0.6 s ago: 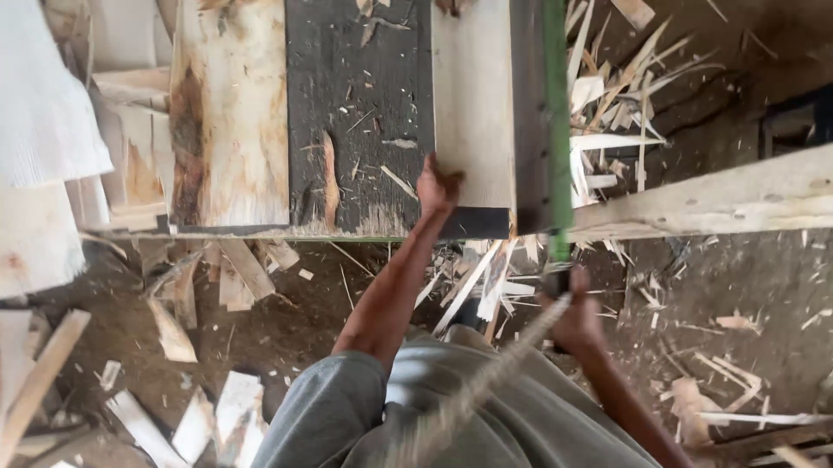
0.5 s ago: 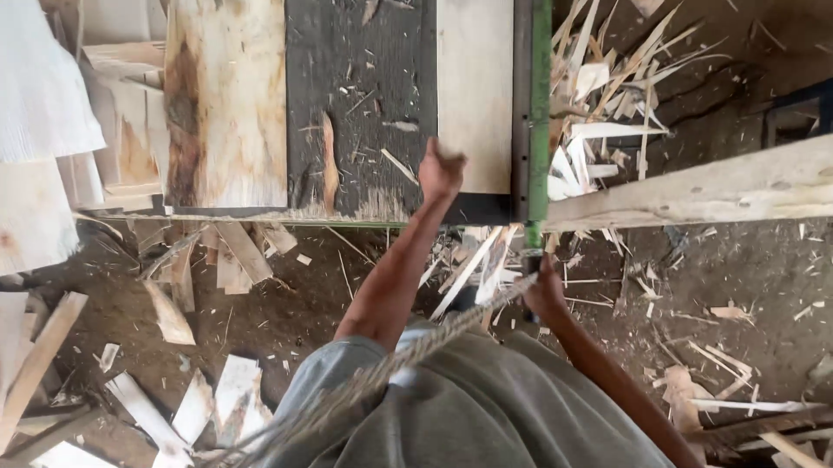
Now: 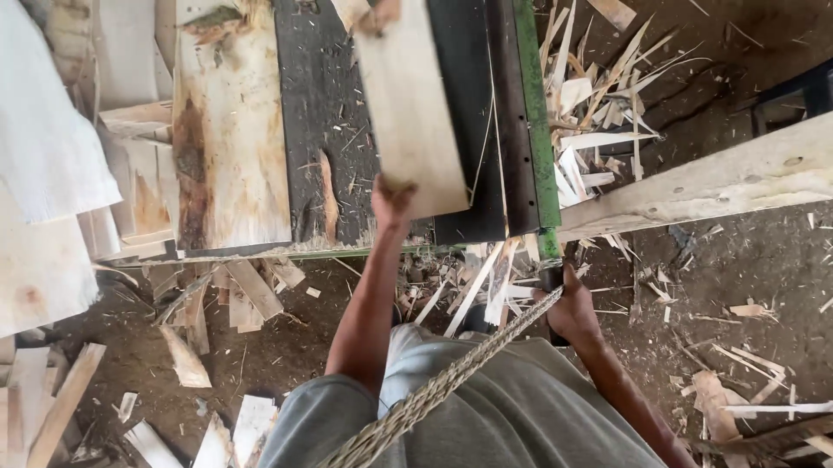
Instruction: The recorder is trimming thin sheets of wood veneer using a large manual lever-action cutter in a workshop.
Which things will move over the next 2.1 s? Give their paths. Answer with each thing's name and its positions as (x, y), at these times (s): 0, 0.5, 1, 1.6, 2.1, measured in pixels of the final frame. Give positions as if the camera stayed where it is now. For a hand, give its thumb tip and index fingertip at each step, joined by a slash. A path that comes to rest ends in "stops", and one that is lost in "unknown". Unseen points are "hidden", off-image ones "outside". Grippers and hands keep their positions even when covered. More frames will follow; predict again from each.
pale veneer sheet with bark tip: (411, 101) (359, 159) (382, 221) (355, 156) (424, 157)
green cutter lever with black handle: (539, 143) (560, 150) (563, 162) (566, 162) (558, 164)
left hand: (417, 185)/(399, 169) (351, 247)/(342, 242) (311, 314)/(313, 282) (295, 237)/(291, 238) (333, 164)/(321, 167)
right hand: (534, 292)/(548, 281) (554, 297)/(569, 278) (559, 303)/(578, 280) (561, 305)/(578, 268) (555, 297)/(565, 270)

